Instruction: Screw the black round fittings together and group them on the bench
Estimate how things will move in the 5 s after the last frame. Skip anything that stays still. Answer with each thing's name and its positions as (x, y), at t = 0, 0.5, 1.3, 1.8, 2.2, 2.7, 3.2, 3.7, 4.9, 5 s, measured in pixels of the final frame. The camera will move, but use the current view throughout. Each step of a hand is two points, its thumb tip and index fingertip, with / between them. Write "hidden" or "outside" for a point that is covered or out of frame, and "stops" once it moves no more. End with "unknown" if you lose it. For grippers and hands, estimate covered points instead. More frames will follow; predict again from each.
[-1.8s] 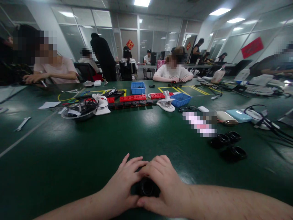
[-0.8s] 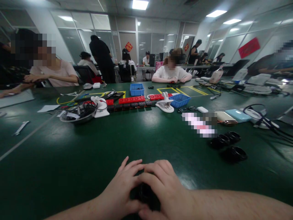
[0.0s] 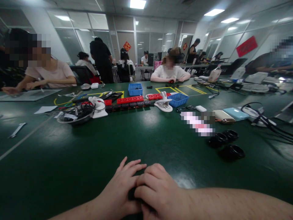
black round threaded fitting: (132, 194) (132, 195) (132, 195) (134, 193) (142, 184) (145, 187) (150, 180) (147, 186) (146, 183) (146, 183)
left hand: (140, 203)/(151, 180) (144, 202)/(151, 179) (142, 209)/(149, 189) (142, 198)/(147, 181) (126, 199)/(132, 160) (139, 193)/(156, 190) (150, 184)/(138, 180) (148, 173)/(140, 175) (152, 186)/(138, 181) (152, 191)/(139, 180)
right hand: (140, 203)/(136, 197) (137, 217)/(130, 206) (135, 212)/(138, 209) (148, 214)/(142, 211) (150, 196)/(136, 169) (144, 203)/(143, 185) (143, 205)/(143, 183) (143, 206)/(140, 184) (142, 202)/(141, 183) (143, 202)/(142, 183)

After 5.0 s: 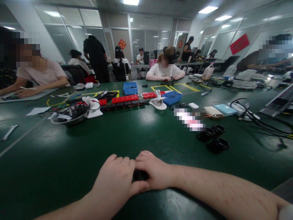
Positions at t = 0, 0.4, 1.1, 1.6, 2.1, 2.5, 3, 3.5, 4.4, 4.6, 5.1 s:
left hand: (144, 183)/(132, 174) (129, 180)/(147, 182) (136, 186)/(132, 175) (138, 184)/(132, 166) (132, 186)/(141, 183) (139, 181)/(132, 173) (143, 184)/(131, 172) (130, 182)/(144, 182) (138, 185)/(131, 173) (133, 183)/(144, 185) (131, 184)/(147, 182)

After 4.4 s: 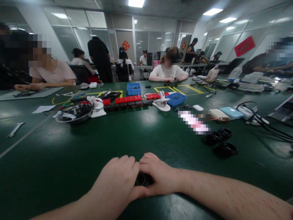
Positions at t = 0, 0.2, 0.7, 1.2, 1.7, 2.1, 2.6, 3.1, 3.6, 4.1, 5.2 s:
left hand: (143, 188)/(136, 176) (138, 186)/(149, 189) (136, 187)/(152, 185) (140, 188)/(137, 177) (141, 199)/(139, 174) (137, 190)/(146, 188) (139, 192)/(138, 180) (149, 188)/(137, 174) (137, 191)/(153, 191) (140, 189)/(141, 179) (137, 186)/(149, 185)

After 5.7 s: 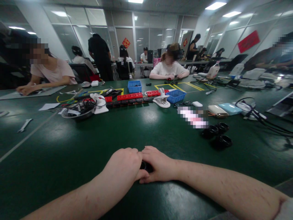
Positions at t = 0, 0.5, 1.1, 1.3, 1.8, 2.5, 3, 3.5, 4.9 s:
left hand: (145, 173)/(138, 165) (142, 174)/(149, 167) (141, 171)/(148, 169) (144, 171)/(142, 165) (147, 170)/(140, 164) (139, 172)/(148, 170) (145, 169)/(138, 165) (141, 175)/(150, 170) (149, 170)/(140, 159)

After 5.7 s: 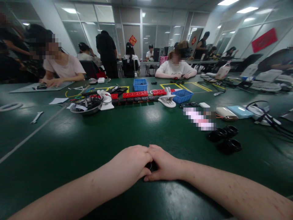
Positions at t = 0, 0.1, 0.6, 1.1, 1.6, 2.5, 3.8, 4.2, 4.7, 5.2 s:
black round threaded fitting: (151, 166) (152, 166) (153, 165) (147, 166) (146, 167) (137, 156) stops
black hexagonal ring nut: hidden hidden hidden (151, 166) (151, 167) (154, 146) (152, 152) (151, 151) (153, 150) (152, 153)
left hand: (148, 173)/(153, 168) (149, 173)/(150, 166) (154, 169)/(146, 166) (134, 176)/(135, 148) (142, 180)/(151, 158) (142, 162)/(137, 154) (142, 164)/(140, 150) stops
right hand: (146, 183)/(140, 164) (145, 183)/(141, 165) (144, 182)/(145, 168) (145, 187)/(138, 157) (142, 184)/(139, 161) (150, 148)/(148, 140) (149, 157)/(146, 147) (146, 156)/(147, 145) (148, 155)/(150, 147) (149, 156)/(149, 151)

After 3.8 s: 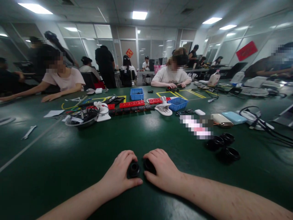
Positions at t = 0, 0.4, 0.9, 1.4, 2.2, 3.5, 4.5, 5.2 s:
black round threaded fitting: (134, 169) (134, 170) (134, 169) (133, 169) (134, 170) (149, 134) (265, 194) (248, 156)
right hand: (147, 172)/(143, 161) (143, 171)/(144, 158) (146, 170)/(147, 161) (146, 171)/(146, 165) (147, 171)/(145, 159) (147, 136)/(149, 132) (257, 192)/(255, 179) (244, 155)/(238, 148)

